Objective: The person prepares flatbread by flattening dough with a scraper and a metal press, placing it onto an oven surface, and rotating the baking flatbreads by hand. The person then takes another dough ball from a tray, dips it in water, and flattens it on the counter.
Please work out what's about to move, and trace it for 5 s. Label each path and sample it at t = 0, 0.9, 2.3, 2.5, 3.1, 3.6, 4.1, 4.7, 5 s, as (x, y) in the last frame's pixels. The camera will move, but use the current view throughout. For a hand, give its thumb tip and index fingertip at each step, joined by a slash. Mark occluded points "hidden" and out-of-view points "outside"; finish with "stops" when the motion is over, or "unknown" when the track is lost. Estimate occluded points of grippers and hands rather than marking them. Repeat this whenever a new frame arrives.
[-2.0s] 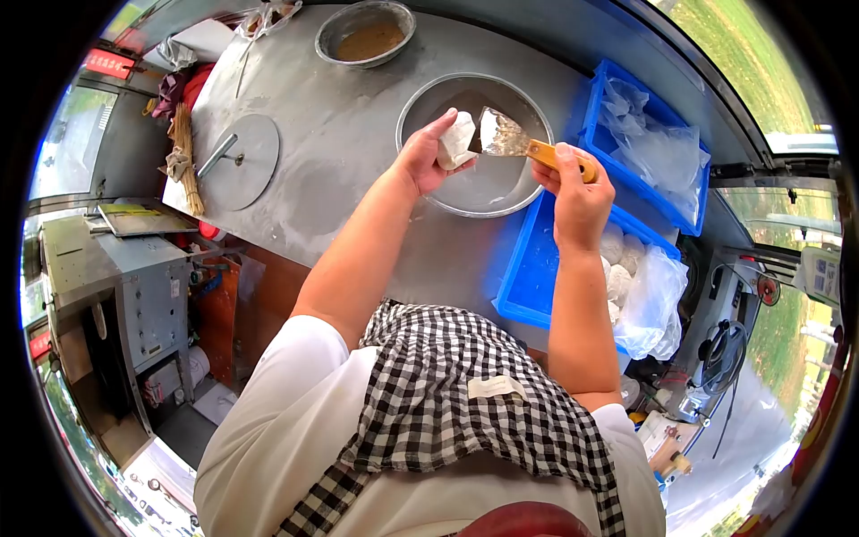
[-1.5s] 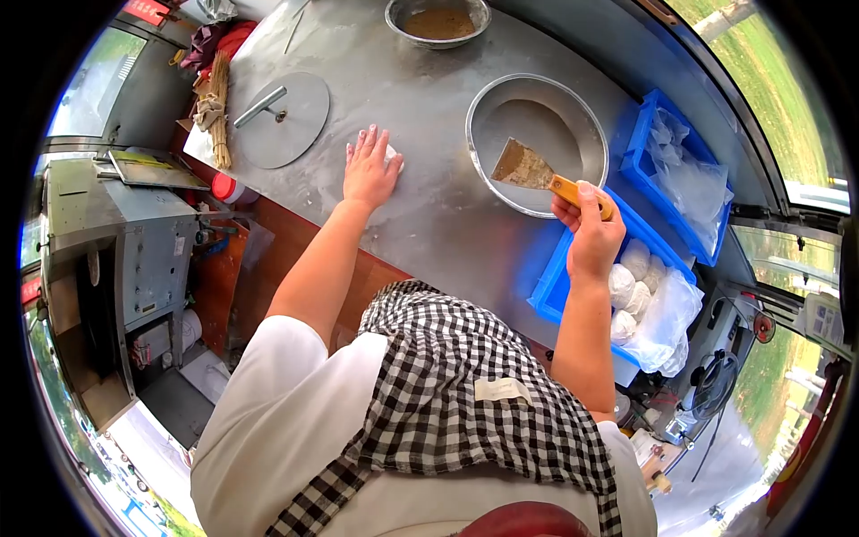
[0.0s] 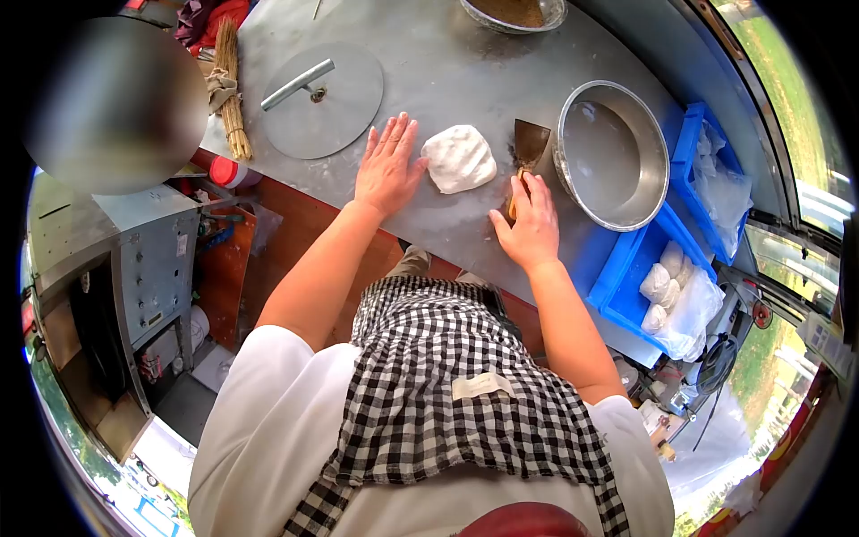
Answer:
white dough piece: (459, 158) (450, 147) (445, 145) (452, 153) (452, 153) (479, 167) (462, 150) (460, 168) (450, 165)
left hand: (423, 159)/(413, 121) (402, 158)/(405, 129) (403, 156)/(407, 124) (404, 154)/(407, 124) (415, 150)/(419, 124) (488, 170)/(494, 129) (482, 209)/(501, 173) (451, 166)/(453, 122) (357, 157)/(350, 120)
right hand: (498, 210)/(515, 179) (467, 133)/(445, 144) (454, 120)/(439, 135) (498, 119)/(480, 127) (496, 133)/(467, 139) (542, 171)/(516, 171) (550, 185)/(526, 187) (514, 128)/(482, 131) (489, 132)/(469, 135)

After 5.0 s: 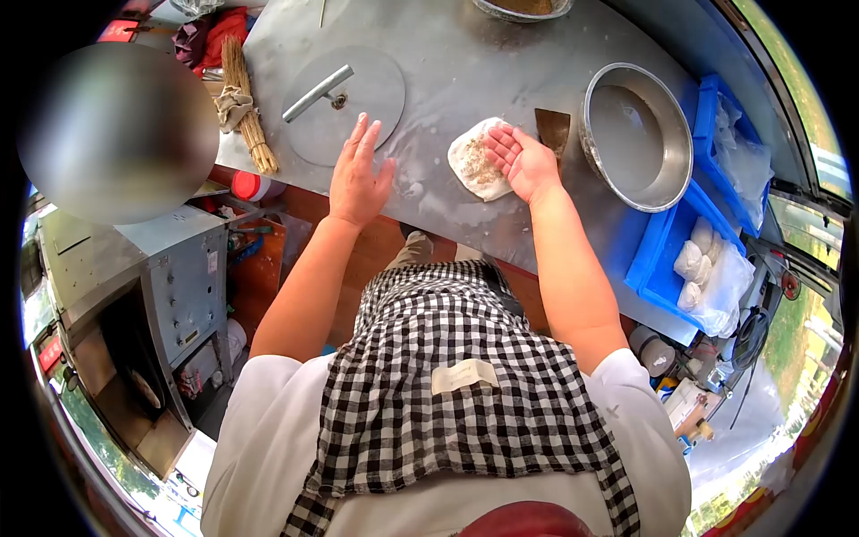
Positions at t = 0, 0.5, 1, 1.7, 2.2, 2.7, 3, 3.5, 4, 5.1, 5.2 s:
wooden-handled metal scraper: (553, 138) (553, 138) (553, 138) (553, 152) (553, 155) (564, 141) (578, 139) (588, 136) (599, 79) (530, 113) (545, 104)
left hand: (389, 160)/(378, 123) (426, 171)/(422, 142) (434, 179)/(432, 155) (410, 173)/(407, 154) unknown
right hand: (517, 123)/(498, 128) (555, 148)/(549, 146) (583, 169)/(580, 160) (559, 177)/(569, 162) (550, 181)/(561, 174) (557, 160)/(563, 159) (570, 156)/(575, 157) (581, 151)/(585, 152) (604, 88)/(611, 76) (535, 103)/(538, 95) (549, 94)/(553, 87)

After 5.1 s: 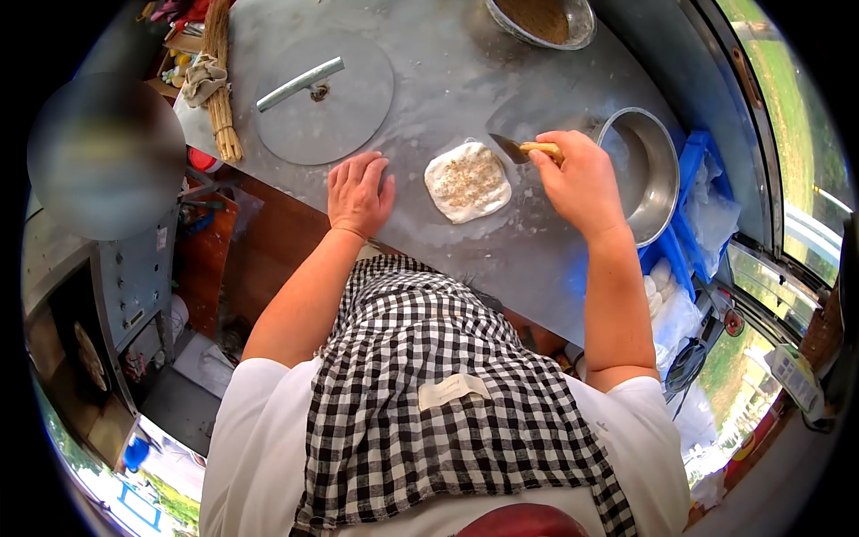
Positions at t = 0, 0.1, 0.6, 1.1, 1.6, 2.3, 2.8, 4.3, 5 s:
wooden-handled metal scraper: (522, 148) (539, 141) (535, 153) (520, 127) (514, 107) (493, 145) (505, 131) (561, 194) (562, 242)
right hand: (537, 151)/(541, 141) (553, 142)/(557, 134) (548, 154)/(555, 145) (530, 134)/(533, 127) (524, 119)/(523, 106) (510, 149)/(504, 135) (522, 142)/(517, 127) (581, 223)/(581, 218) (594, 272)/(582, 262)

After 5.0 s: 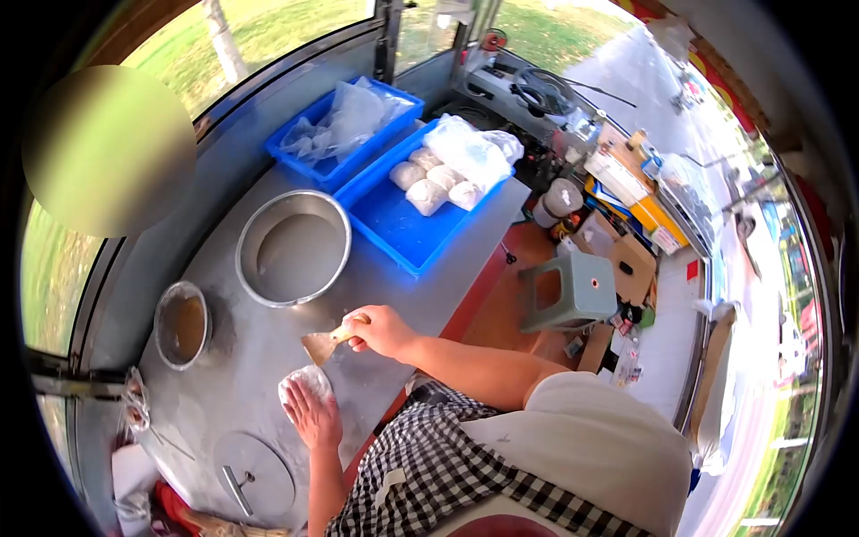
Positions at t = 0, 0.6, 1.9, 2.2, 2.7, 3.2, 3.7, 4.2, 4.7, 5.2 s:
wooden-handled metal scraper: (334, 337) (283, 347) (276, 340) (276, 340) (276, 340) (276, 340) (276, 340) (274, 337) (252, 328) (252, 328)
round metal press with bar handle: (252, 477) (252, 477) (255, 474) (258, 468) (250, 464) (309, 394) (315, 398) (319, 396) stops
left hand: (330, 397)/(295, 379) (309, 413)/(273, 402) (245, 478)/(223, 484) (246, 482)/(227, 486) (236, 476)/(226, 477) (292, 403)/(282, 399) (298, 401)/(285, 395) (268, 432)/(270, 427) (283, 417)/(264, 409) (296, 402)/(268, 397)
right hand: (345, 319)/(342, 325) (294, 325)/(293, 330) (288, 381)/(284, 377) (295, 392)/(289, 386) (300, 375)/(298, 367) (310, 349)/(305, 336) (303, 358)/(292, 344) (286, 358)/(273, 341) (278, 363)/(261, 350) (295, 386)/(270, 371)

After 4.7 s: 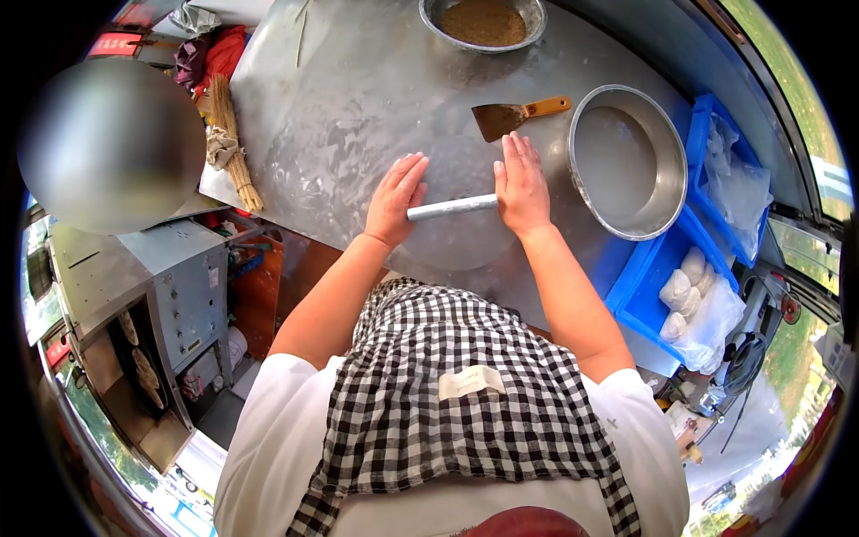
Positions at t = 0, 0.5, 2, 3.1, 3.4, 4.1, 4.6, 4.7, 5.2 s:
round metal press with bar handle: (455, 211) (454, 202) (454, 197) stops
left hand: (423, 186)/(426, 161) (447, 195)/(439, 154) (450, 179)/(442, 140) stops
right hand: (493, 166)/(503, 138) (468, 190)/(478, 153) (468, 180)/(481, 146) (464, 177)/(474, 140) (466, 180)/(475, 141) unknown

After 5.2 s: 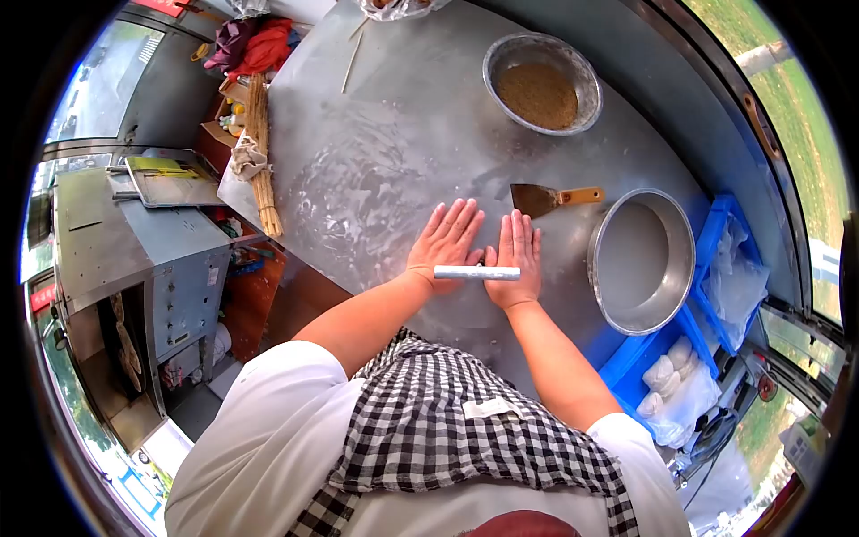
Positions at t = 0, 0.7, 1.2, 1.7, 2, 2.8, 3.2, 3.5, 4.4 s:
left hand: (476, 252)/(477, 212) (478, 250)/(478, 210) (478, 250)/(478, 211) (478, 249)/(478, 212) (476, 252)/(478, 214) (470, 252)/(482, 219) (469, 256)/(481, 222) (467, 254)/(479, 222) (488, 281)/(484, 270)

